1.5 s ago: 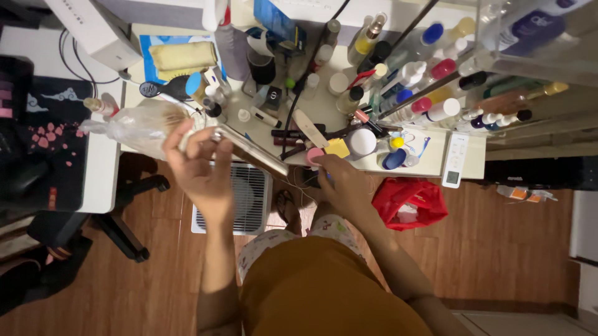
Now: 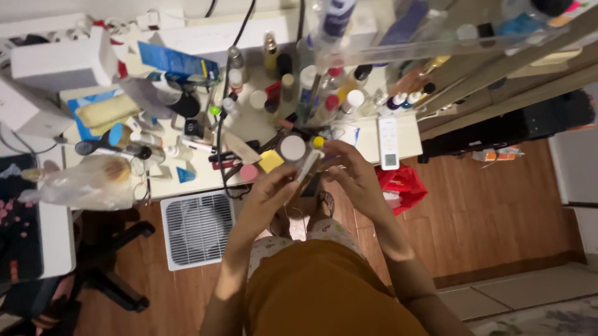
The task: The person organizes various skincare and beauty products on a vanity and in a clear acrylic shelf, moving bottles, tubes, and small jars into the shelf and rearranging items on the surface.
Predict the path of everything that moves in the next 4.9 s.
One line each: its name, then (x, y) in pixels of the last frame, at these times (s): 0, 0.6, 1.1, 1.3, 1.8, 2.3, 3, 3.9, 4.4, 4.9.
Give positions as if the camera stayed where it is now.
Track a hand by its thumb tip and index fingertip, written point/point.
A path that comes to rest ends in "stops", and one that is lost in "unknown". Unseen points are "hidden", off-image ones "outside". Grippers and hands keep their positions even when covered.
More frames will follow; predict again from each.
slim silver-capped cosmetic bottle: (306, 170) (422, 124) (443, 132) (435, 136) (304, 170) (149, 187) (101, 198) (141, 160) (178, 153) (178, 153)
small blue tube with white cap: (185, 175) (185, 175) (185, 175) (185, 175) (185, 175) (185, 175) (185, 175) (240, 150) (494, 47) (442, 13)
left hand: (296, 184)/(302, 171) (334, 161)/(338, 149) (380, 156)/(382, 145) (395, 169)/(389, 150) (299, 180)/(284, 173) (189, 188)/(171, 191) (170, 197)/(150, 197) (184, 171)/(173, 168) (193, 185)/(171, 192) (249, 171)/(233, 161)
right hand: (331, 169)/(329, 145) (437, 129)/(441, 111) (442, 138)/(446, 121) (418, 147)/(415, 132) (336, 163)/(327, 152) (269, 163)/(260, 158) (177, 163)/(165, 158) (240, 152)/(241, 140) (532, 45)/(533, 39) outside

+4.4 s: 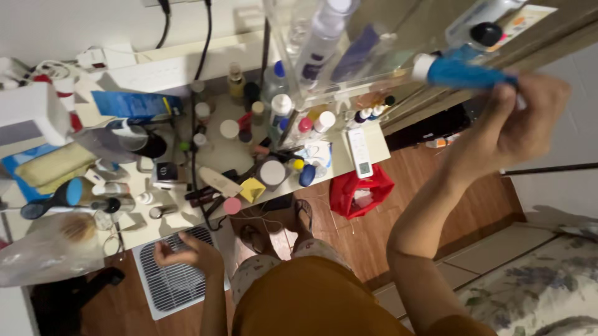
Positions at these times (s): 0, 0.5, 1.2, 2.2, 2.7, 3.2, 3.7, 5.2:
small blue tube with white cap: (462, 75) (412, 45) (338, 55) (338, 57) (336, 62) (335, 59) (341, 55) (346, 63)
tall white spray bottle with purple label: (320, 42) (320, 42) (320, 42) (318, 28) (318, 40) (316, 34) (315, 31) (318, 59)
left hand: (181, 231)/(158, 241) (244, 212)/(226, 205) (247, 205)/(238, 201) (321, 74)/(291, 49) (318, 77)/(299, 47) (320, 79)/(298, 52) (326, 80)/(294, 52) (288, 121)/(275, 84)
right hand: (502, 82)/(501, 75) (444, 26)/(443, 22) (356, 36)/(356, 28) (364, 46)/(349, 32) (361, 46)/(352, 35) (359, 45)/(350, 33) (351, 63)/(346, 24) (360, 94)/(396, 12)

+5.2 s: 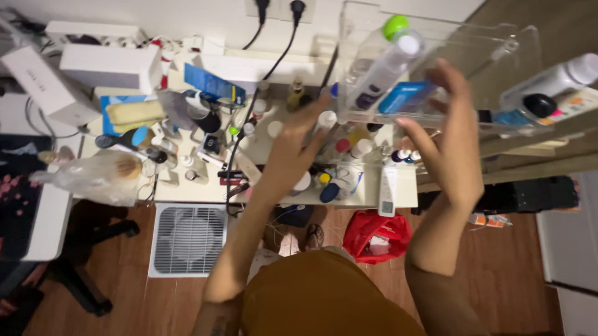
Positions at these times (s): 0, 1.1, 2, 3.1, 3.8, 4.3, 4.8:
small white bottle with orange base: (163, 145) (163, 145) (162, 136) (403, 168) (383, 149) (377, 153) (368, 152)
left hand: (325, 129)/(325, 95) (133, 223)/(136, 213) (132, 206)/(136, 197) (340, 209)/(343, 195) (334, 214)/(335, 203) (335, 218)/(335, 209) (331, 218)/(332, 211)
right hand: (394, 124)/(444, 64) (143, 149)/(127, 133) (148, 142)/(149, 124) (406, 173)/(416, 166) (381, 157)/(388, 143) (376, 162)/(382, 148) (402, 154)/(405, 141)

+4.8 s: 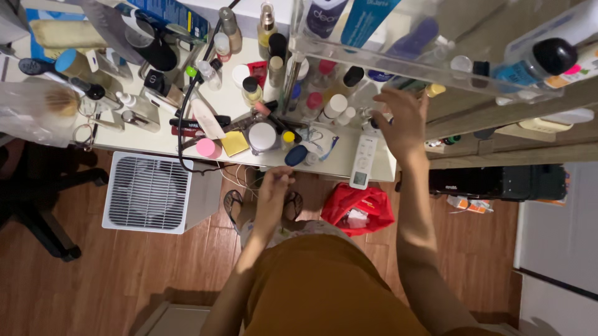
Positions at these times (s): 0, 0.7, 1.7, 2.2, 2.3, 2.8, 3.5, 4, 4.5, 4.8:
small clear bottle with white cap: (209, 76) (209, 76) (209, 76) (209, 76) (209, 76) (208, 71) (209, 90) stops
red Pure Paw Paw tube: (258, 72) (258, 72) (258, 72) (258, 72) (258, 72) (258, 72) (258, 72) (259, 81) (239, 85) (247, 138)
left hand: (286, 178)/(289, 171) (221, 178)/(228, 172) (113, 130)/(112, 121) (103, 113)/(104, 106) (102, 113)/(103, 106) (98, 115)/(99, 107) (114, 117)/(115, 109) (123, 118)/(120, 111) (168, 121)/(167, 111) (222, 138)/(216, 112)
right hand: (372, 116)/(376, 101) (262, 149)/(257, 145) (173, 110)/(171, 102) (143, 93)/(129, 54) (144, 90)/(130, 49) (185, 72)/(185, 54) (193, 89)/(193, 68) (240, 76)/(240, 63) (232, 87)/(226, 74) (254, 115)/(253, 110)

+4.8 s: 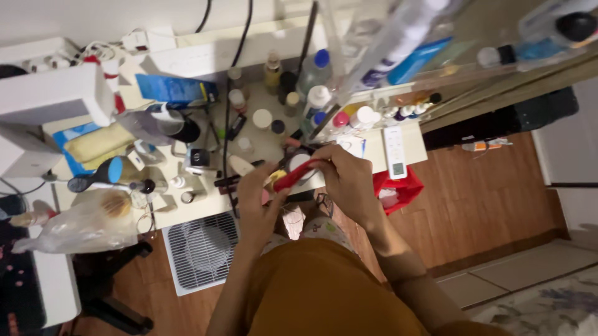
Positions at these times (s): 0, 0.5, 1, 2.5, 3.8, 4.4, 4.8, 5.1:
red Pure Paw Paw tube: (295, 175) (364, 169) (415, 152) (447, 126) outside outside stops
left hand: (286, 188)/(272, 167) (355, 186)/(349, 170) (408, 175)/(400, 158) (433, 162)/(422, 141) (365, 175)/(366, 165) (335, 186)/(345, 184) (314, 198)/(328, 198) (270, 203)/(282, 202)
right hand: (316, 158)/(316, 155) (383, 156)/(379, 152) (435, 136)/(432, 128) (476, 96)/(466, 99) outside outside (471, 99)/(441, 112) (310, 152)/(309, 141)

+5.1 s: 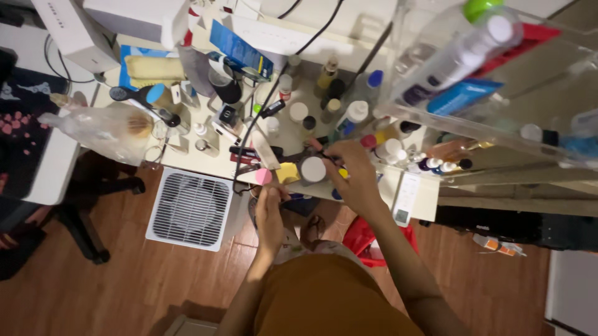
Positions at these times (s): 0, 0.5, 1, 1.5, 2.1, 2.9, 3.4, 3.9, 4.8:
red and white bottle with frosted cap: (285, 88) (289, 87) (290, 94) (288, 126) (329, 163) outside (532, 98) (506, 103) (519, 91)
left hand: (272, 190)/(284, 195) (229, 168)/(226, 160) (222, 155)/(220, 147) (255, 144)/(257, 125) (307, 168)/(317, 153) (347, 170)/(351, 184) (353, 180)/(359, 175) (347, 174)/(352, 169) (352, 131)/(356, 123)
right hand: (329, 161)/(332, 152) (282, 96)/(288, 77) (279, 97)/(291, 85) (292, 124)/(307, 102) (333, 171)/(347, 146) (597, 178)/outside (528, 108)/(574, 66) (497, 121)/(537, 75) (504, 107)/(548, 71)

